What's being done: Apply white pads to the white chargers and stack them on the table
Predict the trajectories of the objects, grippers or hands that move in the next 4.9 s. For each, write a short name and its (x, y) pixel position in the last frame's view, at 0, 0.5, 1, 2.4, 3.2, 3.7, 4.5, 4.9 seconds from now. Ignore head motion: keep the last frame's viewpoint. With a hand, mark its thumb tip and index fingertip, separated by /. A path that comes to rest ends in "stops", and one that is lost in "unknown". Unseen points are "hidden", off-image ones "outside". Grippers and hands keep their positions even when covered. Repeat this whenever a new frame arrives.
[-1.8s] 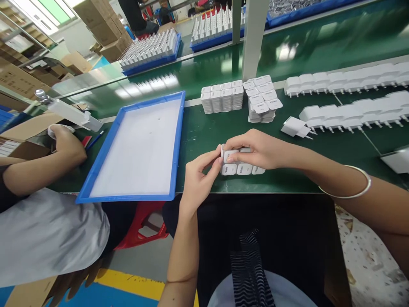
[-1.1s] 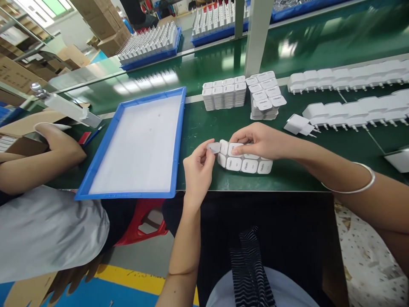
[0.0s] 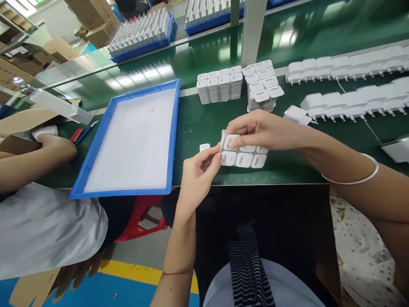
clear film sheet of white pads: (244, 152) (246, 147) (253, 140) (247, 148) (243, 151) (244, 146) (242, 145) (244, 148)
white square pad: (222, 141) (209, 149) (208, 150) hidden hidden hidden hidden hidden
white square pad: hidden hidden (228, 127) (221, 136) (210, 140) (205, 148) hidden hidden
left hand: (223, 155)/(225, 145) (201, 145)/(210, 147) (210, 153)/(209, 144) (222, 145)/(223, 139) (203, 139)/(207, 140) (201, 151)/(204, 137) (216, 147)/(217, 143) (221, 154)/(223, 145)
right hand: (227, 148)/(228, 151) (233, 139)/(235, 142) (238, 136)/(238, 139) (229, 144)/(225, 148) (231, 148)/(228, 151) (233, 142)/(231, 145) (230, 141)/(230, 144) (230, 145)/(227, 147)

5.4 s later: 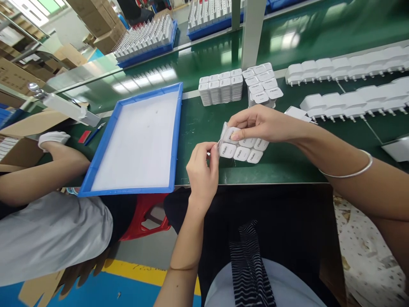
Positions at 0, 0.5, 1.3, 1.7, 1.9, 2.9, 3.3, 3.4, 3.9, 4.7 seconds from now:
clear film sheet of white pads: (243, 145) (240, 148) (250, 143) (254, 142) (251, 142) (237, 148) (243, 153) stops
white square pad: (222, 136) (206, 150) (208, 147) (206, 150) (208, 146) hidden hidden hidden hidden hidden
white square pad: hidden hidden hidden hidden (227, 133) (217, 137) (221, 142) (222, 141) (222, 140) (219, 137)
left hand: (216, 148)/(220, 148) (201, 151)/(203, 145) (198, 145)/(201, 155) (201, 148)/(201, 152) (205, 150)/(210, 143) (218, 147)/(216, 134) (221, 146)/(229, 145) (218, 143)/(226, 144) (219, 149)/(222, 136) (218, 144)/(218, 137)
right hand: (229, 141)/(227, 142) (230, 145)/(229, 147) (236, 140)/(235, 143) (240, 140)/(240, 142) (238, 140)/(236, 142) (227, 145)/(220, 145) (227, 148)/(222, 150) (228, 148)/(223, 150) stops

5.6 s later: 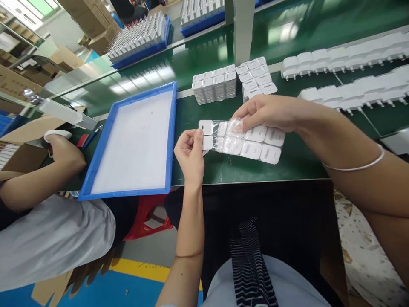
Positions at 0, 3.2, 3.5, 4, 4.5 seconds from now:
clear film sheet of white pads: (248, 142) (238, 135) (234, 139) (235, 140) (235, 147)
white square pad: hidden hidden hidden (212, 127) (215, 135)
right hand: (234, 135)/(232, 137) (239, 130)/(232, 129) (232, 135)/(223, 134) (223, 134)/(216, 134) (223, 144)/(217, 147)

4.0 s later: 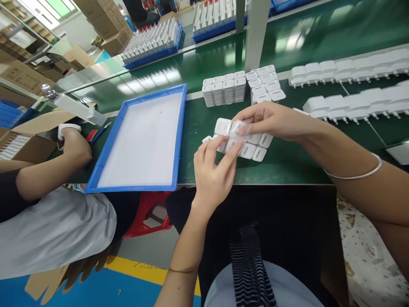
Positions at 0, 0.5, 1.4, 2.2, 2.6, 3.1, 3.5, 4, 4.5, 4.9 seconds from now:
clear film sheet of white pads: (244, 141) (244, 147) (245, 150) (242, 150) (245, 148) (251, 151) (251, 153) (252, 149) (258, 144) (247, 147)
white square pad: (222, 127) (225, 135) (224, 137) (212, 149) (207, 144) hidden hidden hidden hidden hidden
white square pad: hidden hidden hidden (217, 135) (220, 130) (225, 140) (228, 143) (213, 138) hidden hidden
left hand: (230, 157)/(240, 143) (225, 147)/(228, 136) (226, 151)/(231, 140) (208, 140)/(203, 137) (198, 133)/(188, 139) (206, 139)/(208, 136) (230, 143)/(227, 147) (205, 137)/(207, 145) (214, 146)/(213, 151) (236, 153)/(228, 134)
right hand: (233, 134)/(225, 134) (234, 143)/(226, 146) (233, 145)/(230, 147) (233, 145)/(228, 147) (234, 142)/(226, 141) (238, 145)/(235, 148) (235, 149)/(232, 152) (244, 144)/(239, 146) (250, 138)/(244, 140) (240, 143)/(236, 147)

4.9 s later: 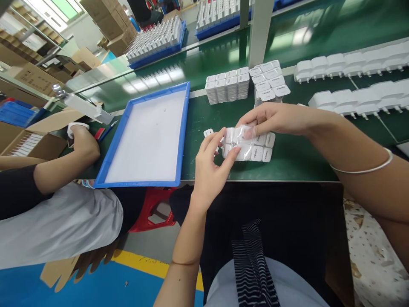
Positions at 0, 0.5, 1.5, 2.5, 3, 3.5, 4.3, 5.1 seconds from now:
clear film sheet of white pads: (249, 143) (245, 141) (244, 148) (245, 145) (243, 148) (241, 147) (237, 149) (243, 149)
left hand: (238, 149)/(230, 130) (244, 148)/(241, 131) (225, 142)/(229, 139) (226, 140)/(229, 138) (223, 138)/(223, 158) (217, 143)/(223, 134) (219, 140)/(217, 133) (222, 142)/(225, 158)
right hand: (242, 139)/(238, 143) (232, 136)/(232, 139) (232, 144)/(227, 147) (235, 140)/(228, 143) (233, 143)/(228, 145) (235, 142)/(225, 143) (236, 140)/(228, 142) (233, 144)/(230, 147)

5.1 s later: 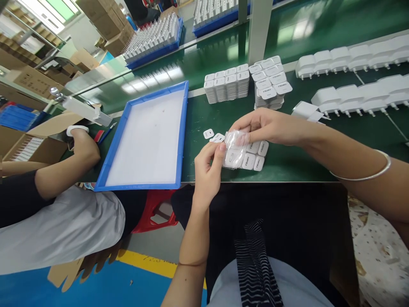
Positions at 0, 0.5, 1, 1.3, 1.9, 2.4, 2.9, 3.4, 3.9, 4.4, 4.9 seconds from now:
clear film sheet of white pads: (245, 151) (246, 152) (246, 144) (255, 135) (251, 126) (249, 127) (244, 143) (242, 140) (242, 150) stops
white square pad: (226, 143) (220, 140) (208, 136) (193, 125) hidden hidden hidden hidden hidden hidden hidden
left hand: (223, 144)/(226, 159) (219, 142)/(213, 129) (206, 132)/(210, 137) (189, 122)/(192, 135) (226, 141)/(222, 147) (236, 149)/(230, 152) (217, 138)/(216, 128) (239, 155)/(243, 148) (224, 144)/(226, 138) (216, 139)/(216, 131) (224, 149)/(219, 129)
right hand: (235, 146)/(231, 148) (235, 146)/(234, 148) (239, 140)/(233, 143) (257, 126)/(248, 128) (255, 117)/(248, 118) (245, 118)/(245, 120) (238, 138)/(231, 141) (234, 136)/(229, 136) (235, 144)/(223, 148) (235, 144)/(225, 148) (235, 146)/(226, 150)

